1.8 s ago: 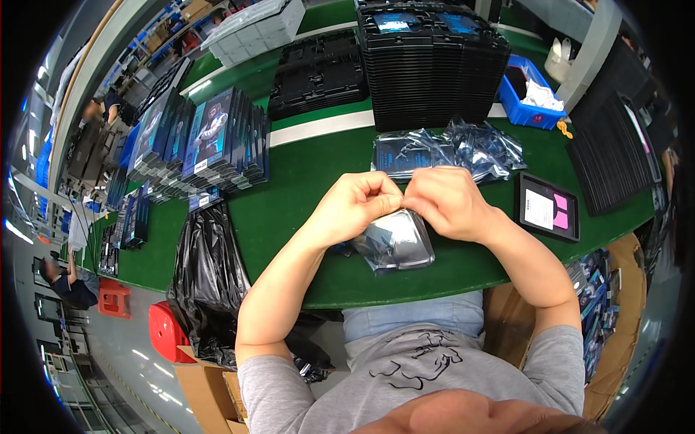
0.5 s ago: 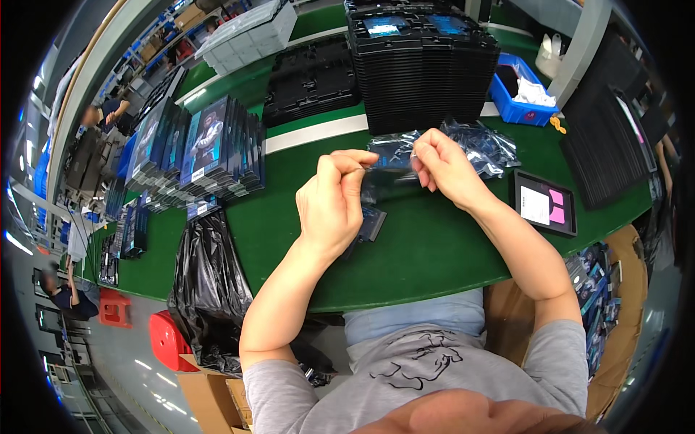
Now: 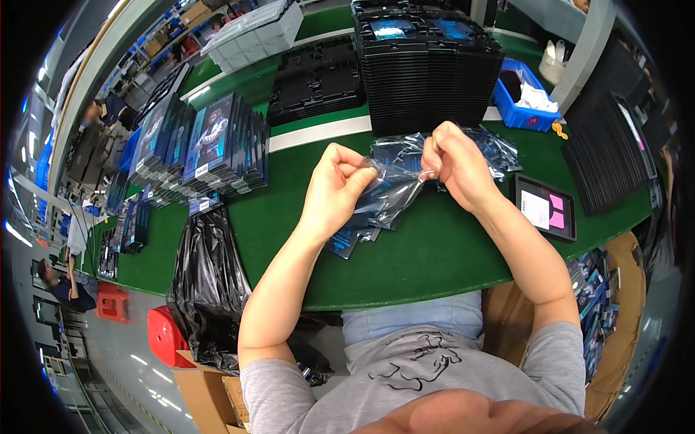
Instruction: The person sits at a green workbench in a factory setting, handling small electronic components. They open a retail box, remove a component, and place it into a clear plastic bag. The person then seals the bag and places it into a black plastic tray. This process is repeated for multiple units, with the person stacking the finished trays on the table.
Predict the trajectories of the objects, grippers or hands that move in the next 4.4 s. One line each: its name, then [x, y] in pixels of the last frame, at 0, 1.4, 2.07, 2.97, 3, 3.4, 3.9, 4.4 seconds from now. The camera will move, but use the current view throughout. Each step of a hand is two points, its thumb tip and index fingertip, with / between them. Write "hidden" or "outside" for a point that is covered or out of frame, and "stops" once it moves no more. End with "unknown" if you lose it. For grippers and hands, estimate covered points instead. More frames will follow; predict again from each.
translucent anti-static bag: [389, 193] [388, 174] [384, 189] [299, 138] [301, 141] [321, 145] [322, 150] [230, 170]
blue printed notched card: [393, 189] [393, 173] [391, 188] [396, 179] [388, 187] [364, 213] stops
left hand: [367, 169]/[357, 161] [373, 176]/[369, 160] [373, 190]/[376, 173] [280, 134]/[280, 129] [282, 135]/[282, 130] [300, 142]/[298, 129] [302, 149]/[290, 121] [198, 196]/[176, 185]
right hand: [438, 130]/[436, 144] [412, 164]/[420, 172] [399, 192]/[403, 176] [417, 164]/[418, 158] [411, 170]/[411, 165] [385, 200]/[378, 192] [407, 183]/[400, 165] [416, 189]/[412, 148]

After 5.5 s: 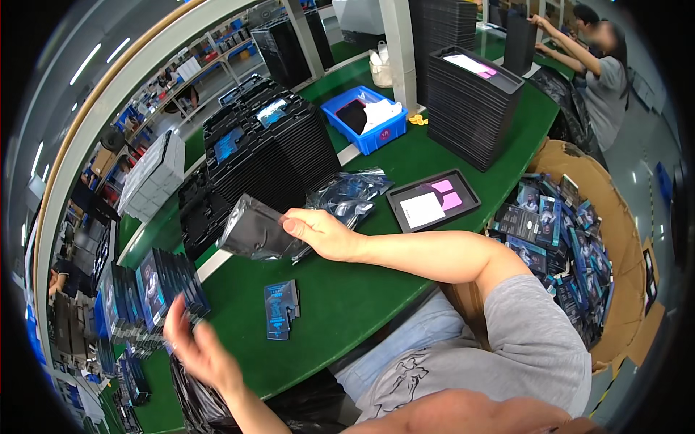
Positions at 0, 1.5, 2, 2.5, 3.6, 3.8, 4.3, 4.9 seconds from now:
translucent anti-static bag: [261, 231] [298, 303] [296, 323] [298, 309] [302, 305] [301, 305] [301, 313] [299, 302]
blue printed notched card: [258, 229] [298, 296] [295, 319] [296, 300] [294, 302] [290, 302] [290, 308] [289, 300]
left hand: [199, 326]/[175, 307] [293, 276]/[287, 278] [304, 298]/[306, 296] [294, 277]/[295, 278] [299, 282]/[296, 282] [299, 282]/[298, 283] [297, 274]/[299, 281] [297, 274]/[297, 275]
right hand: [284, 223]/[279, 231] [289, 275]/[295, 270] [305, 301]/[317, 295] [298, 279]/[302, 272] [304, 288]/[315, 276] [303, 289]/[308, 279] [301, 287]/[305, 278] [303, 283]/[312, 266]

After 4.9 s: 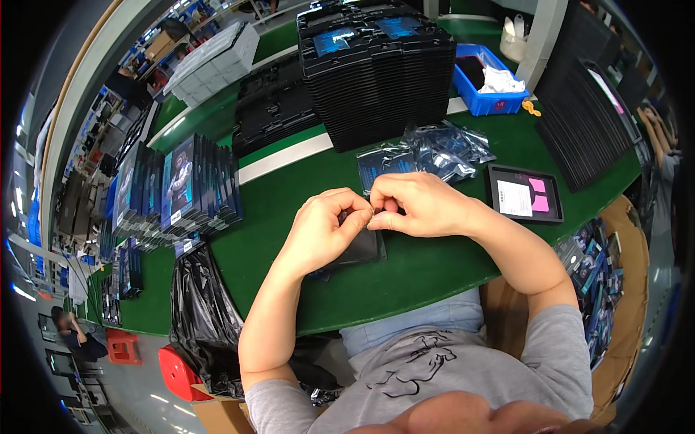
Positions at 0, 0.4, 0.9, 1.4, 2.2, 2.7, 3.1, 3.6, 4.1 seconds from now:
translucent anti-static bag: [354, 245] [356, 247] [358, 252] [356, 249] [316, 202] [326, 209] [338, 228] [356, 239] [358, 256]
blue printed notched card: [356, 245] [359, 246] [361, 250] [357, 246] [317, 198] [328, 203] [341, 221] [364, 234] [365, 254]
left hand: [365, 214]/[363, 214] [366, 219]/[364, 219] [368, 213]/[366, 219] [362, 199]/[359, 208] [292, 161]/[297, 168] [305, 163]/[306, 170] [329, 171]/[332, 179] [349, 196]/[363, 205] [368, 225]/[363, 223]
right hand: [371, 227]/[385, 211] [373, 231]/[388, 217] [374, 221]/[387, 214] [373, 220]/[385, 211] [374, 233]/[379, 227] [379, 192]/[376, 175] [381, 217]/[363, 204] [374, 209]/[388, 205] [375, 228]/[383, 219]

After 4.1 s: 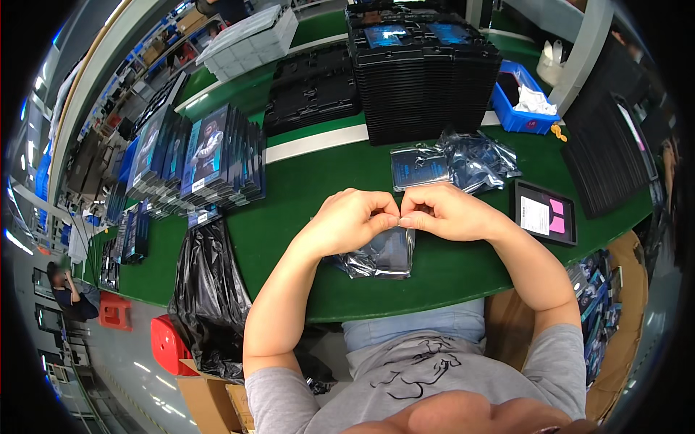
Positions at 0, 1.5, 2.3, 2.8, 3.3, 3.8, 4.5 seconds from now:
translucent anti-static bag: [380, 250] [380, 246] [357, 201] [376, 215] [383, 222] [383, 225] [378, 214]
blue printed notched card: [388, 248] [390, 245] [362, 193] [382, 210] [394, 218] [392, 217] [386, 205]
left hand: [394, 221]/[389, 218] [396, 211]/[396, 212] [340, 158]/[343, 165] [369, 172]/[369, 177] [383, 190]/[381, 185] [390, 189]/[383, 183] [378, 182]/[374, 175]
right hand: [402, 224]/[410, 217] [405, 218]/[416, 214] [409, 193]/[415, 191] [422, 161]/[421, 153] [404, 187]/[398, 183] [401, 210]/[403, 185] [404, 193]/[412, 210]

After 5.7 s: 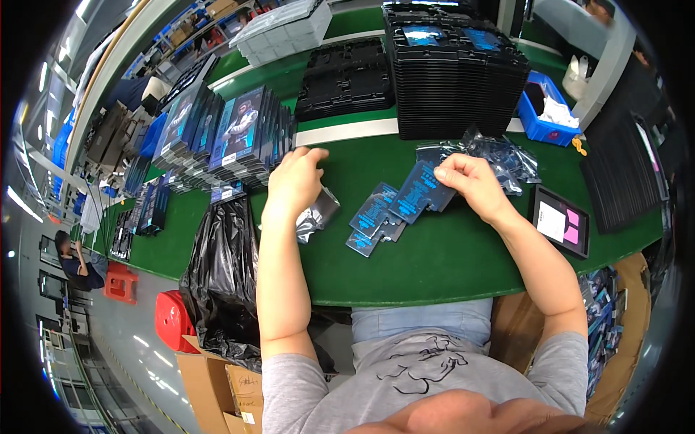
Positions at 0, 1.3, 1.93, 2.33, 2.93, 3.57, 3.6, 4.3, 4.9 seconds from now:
translucent anti-static bag: [315, 214] [293, 209] stops
blue printed notched card: [424, 191] [375, 214] [338, 80] outside [446, 13] [386, 12] [387, 12] [393, 0] hidden
small bunch of blue printed cards: [369, 232] [372, 243] [357, 115] outside [453, 15] [394, 13] [395, 13] [396, 1] hidden
left hand: [321, 164]/[324, 156] [376, 234]/[353, 208] [342, 87]/[331, 72] outside [450, 6]/[442, 5] [390, 1]/[382, 1] [390, 1]/[383, 2] outside outside
right hand: [435, 170]/[439, 181] [409, 210]/[409, 205] [400, 279]/[400, 272] [399, 282]/[397, 277] [400, 277]/[400, 273] [401, 274]/[401, 270] stops

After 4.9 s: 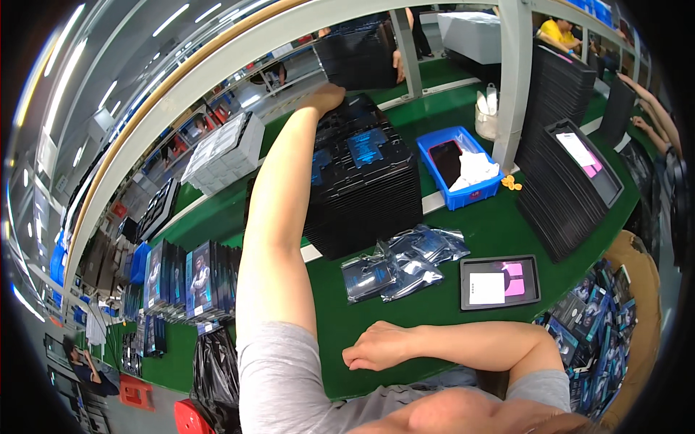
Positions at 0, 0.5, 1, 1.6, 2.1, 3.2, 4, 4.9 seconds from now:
small bunch of blue printed cards: hidden hidden hidden [277, 305] [310, 350] stops
tall stack of black plastic trays: [361, 191] [361, 191] [361, 191] [361, 191] [361, 191] [364, 186] [365, 186] [369, 163]
left hand: [342, 89]/[336, 95] [357, 100]/[354, 100] [348, 97]/[349, 99] [283, 263]/[286, 268] [319, 300]/[315, 294] [307, 209]/[322, 233] [303, 207]/[326, 238] [307, 193]/[331, 200]
right hand: [355, 366]/[357, 363] [356, 366]/[356, 363] [354, 365]/[355, 362] [348, 335]/[345, 324] [361, 254]/[365, 253] [400, 140]/[400, 145] [406, 138]/[403, 143] [428, 135]/[428, 137]

